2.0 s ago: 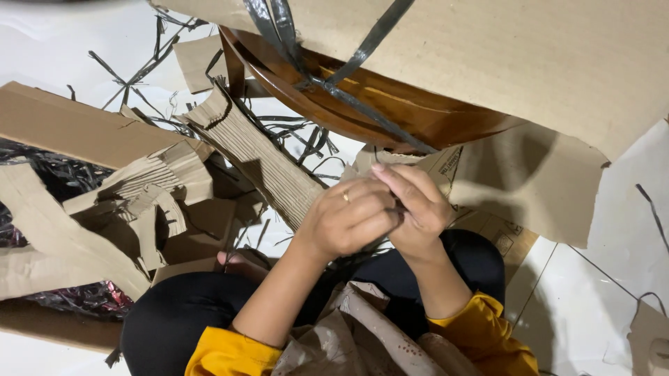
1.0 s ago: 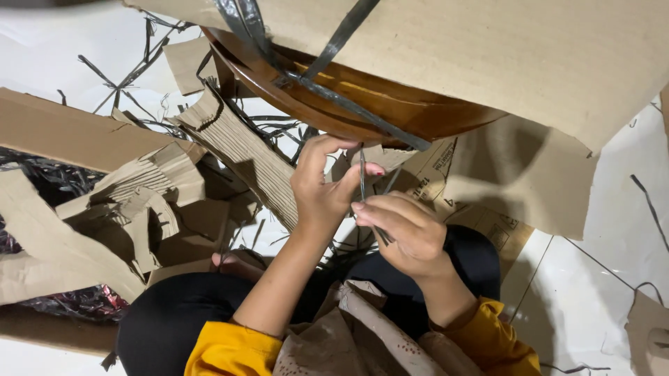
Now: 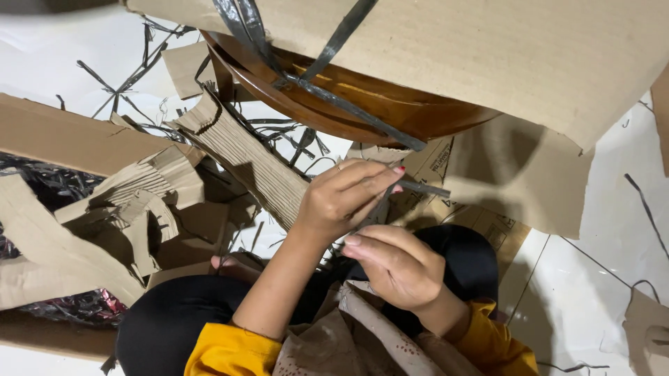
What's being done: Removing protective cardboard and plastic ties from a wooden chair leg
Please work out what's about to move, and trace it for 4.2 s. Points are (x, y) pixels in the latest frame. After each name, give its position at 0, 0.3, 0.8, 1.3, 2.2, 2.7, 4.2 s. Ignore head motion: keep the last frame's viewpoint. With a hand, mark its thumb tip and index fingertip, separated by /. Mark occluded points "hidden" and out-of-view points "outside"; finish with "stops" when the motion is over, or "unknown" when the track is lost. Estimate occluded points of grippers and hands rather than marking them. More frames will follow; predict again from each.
black plastic tie: (399, 187) (380, 197) (382, 184) (378, 168) (362, 176) (371, 159) (392, 176)
left hand: (391, 186)/(398, 173) (396, 183)/(403, 178) (385, 169)/(396, 160) (352, 165)/(336, 162) (335, 147)/(325, 147) (311, 134)/(303, 130) (372, 190)/(380, 171)
right hand: (349, 250)/(351, 237) (397, 194)/(404, 183) (402, 179)/(387, 184) (405, 180)/(394, 191) (361, 215)/(358, 228) (396, 166)/(407, 180) (391, 206)/(427, 175)

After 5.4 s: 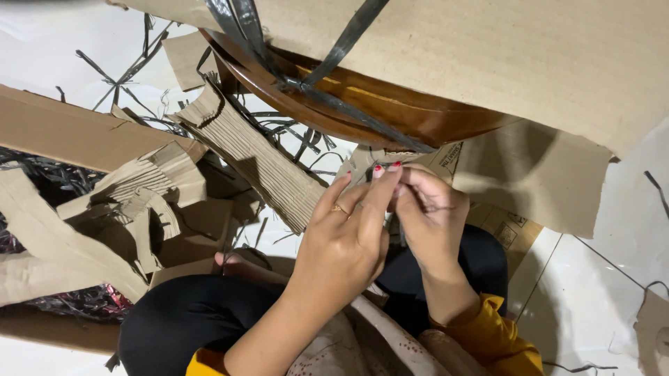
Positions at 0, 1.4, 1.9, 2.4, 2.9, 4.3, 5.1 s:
long corrugated cardboard strip: (254, 157) (254, 157) (254, 157) (254, 157) (254, 157) (214, 146) (218, 161)
left hand: (378, 211)/(392, 170) (343, 153)/(325, 162) (337, 288)/(334, 280) (360, 292)/(352, 282) (360, 285)/(352, 282) (283, 194)/(287, 180) (278, 206)/(281, 211)
right hand: (396, 183)/(388, 176) (415, 168)/(408, 169) (383, 253)/(378, 245) (357, 233)/(354, 228) (329, 239)/(334, 240) (294, 220)/(280, 212) (299, 167)/(293, 173)

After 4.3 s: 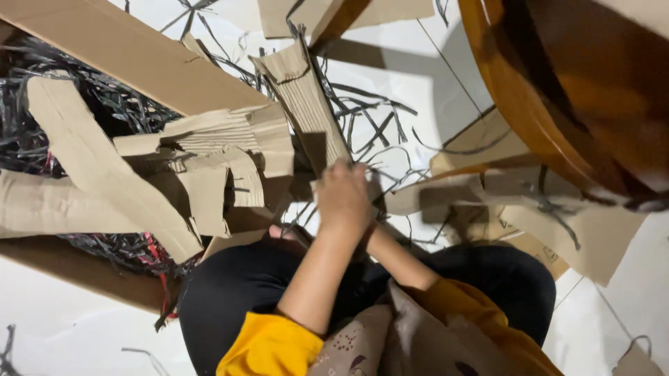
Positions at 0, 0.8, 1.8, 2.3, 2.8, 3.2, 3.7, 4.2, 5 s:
black plastic tie: hidden (366, 143) (396, 194) (368, 147) (415, 155) (416, 163) (415, 165) (420, 180) (494, 224)
long corrugated cardboard strip: (311, 120) (294, 132) (320, 150) stops
left hand: (359, 186)/(361, 171) (348, 196)/(340, 199) (427, 241)/(402, 187) (353, 168)/(345, 147) (443, 181)/(435, 163) (455, 179)/(449, 158) (456, 183)/(447, 171) (418, 204)/(430, 200) (484, 230)/(494, 222)
right hand: (342, 208)/(329, 197) (366, 157)/(358, 161) (423, 219)/(429, 214) (463, 226)/(463, 224) (489, 183)/(488, 184) (485, 208)/(481, 206) (439, 203)/(466, 187) (423, 178)/(471, 168) (480, 232)/(478, 229)

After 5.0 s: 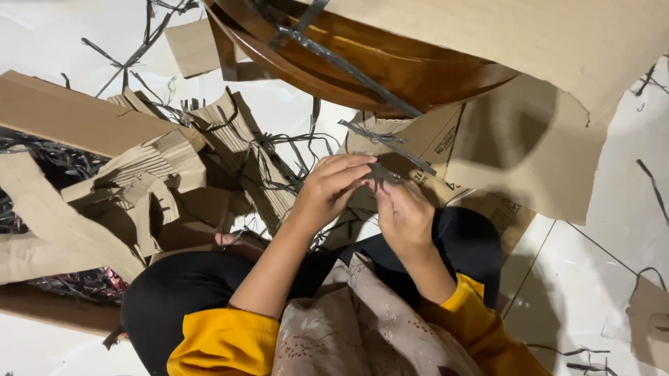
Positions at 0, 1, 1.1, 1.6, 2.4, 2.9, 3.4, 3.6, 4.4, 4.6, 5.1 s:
black plastic tie: (380, 172) (368, 174) (368, 170) (348, 158) (353, 168) (342, 167) (351, 153) (349, 153) (348, 160) (357, 163) (359, 166)
left hand: (371, 180)/(375, 170) (360, 179)/(370, 176) (356, 173)/(367, 170) (339, 144)/(348, 141) (351, 180)/(355, 179) (311, 152)/(322, 150) (307, 129)/(311, 128) (306, 124)/(311, 125) (342, 154)/(350, 154) (350, 155)/(351, 164) (352, 160)/(353, 162)
right hand: (375, 184)/(372, 182) (377, 175)/(368, 174) (376, 175)/(369, 178) (374, 171)/(353, 166) (366, 184)/(356, 184) (348, 186)/(350, 198) (380, 174)/(384, 189) (372, 182)/(380, 198) (363, 158)/(387, 185) (366, 162)/(393, 187) (332, 187)/(352, 207)

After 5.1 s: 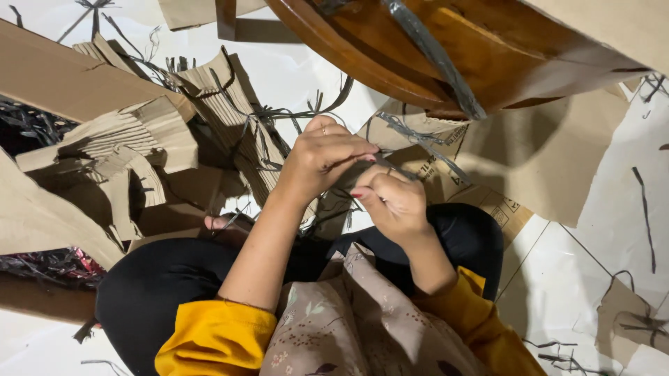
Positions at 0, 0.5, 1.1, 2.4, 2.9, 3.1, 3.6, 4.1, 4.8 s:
black plastic tie: (382, 162) (375, 157) (367, 150) (369, 150) (367, 153) (368, 156) (368, 152) (382, 156) (382, 156)
left hand: (374, 155)/(375, 157) (371, 163)/(376, 160) (366, 142)/(363, 131) (364, 158)/(341, 125) (360, 160)/(331, 121) (358, 163)/(331, 137) (357, 137)/(329, 133) (344, 264)/(342, 249) (225, 197)/(241, 194)
right hand: (350, 184)/(368, 207) (343, 177)/(357, 170) (372, 160)/(366, 159) (373, 158)/(373, 156) (379, 169)/(374, 164) (376, 173)/(372, 169) (387, 177)/(378, 178) (316, 201)/(315, 194) (266, 175)/(247, 150)

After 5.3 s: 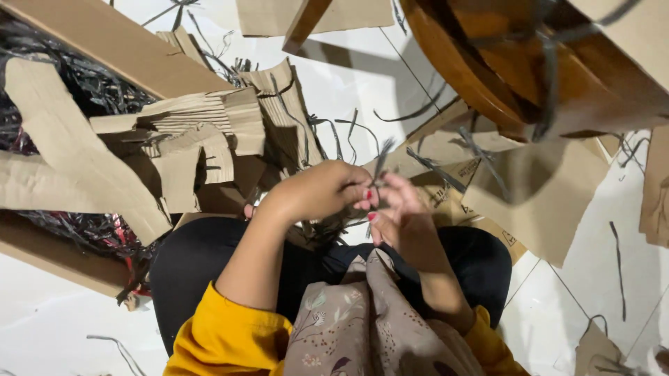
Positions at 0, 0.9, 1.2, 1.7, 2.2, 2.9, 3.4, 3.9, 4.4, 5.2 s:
black plastic tie: (377, 175) (375, 156) (348, 131) (363, 168) (383, 194) (380, 189) (383, 203) (379, 197) (383, 193) (376, 190)
left hand: (366, 196)/(365, 209) (380, 162)/(373, 159) (370, 129)/(378, 130) (376, 177)/(371, 186) (375, 180)/(370, 187) (369, 208)/(367, 208) (386, 216)/(390, 217) (389, 214)/(389, 219) (390, 200)/(389, 196) (379, 205)/(380, 197)
right hand: (372, 215)/(379, 176) (426, 181)/(431, 188) (419, 179)/(425, 193) (420, 186)/(421, 178) (395, 198)/(396, 200) (394, 185)/(397, 189) (391, 195)/(388, 198) (384, 208)/(382, 208) (387, 211)/(388, 221) (382, 193)/(386, 186)

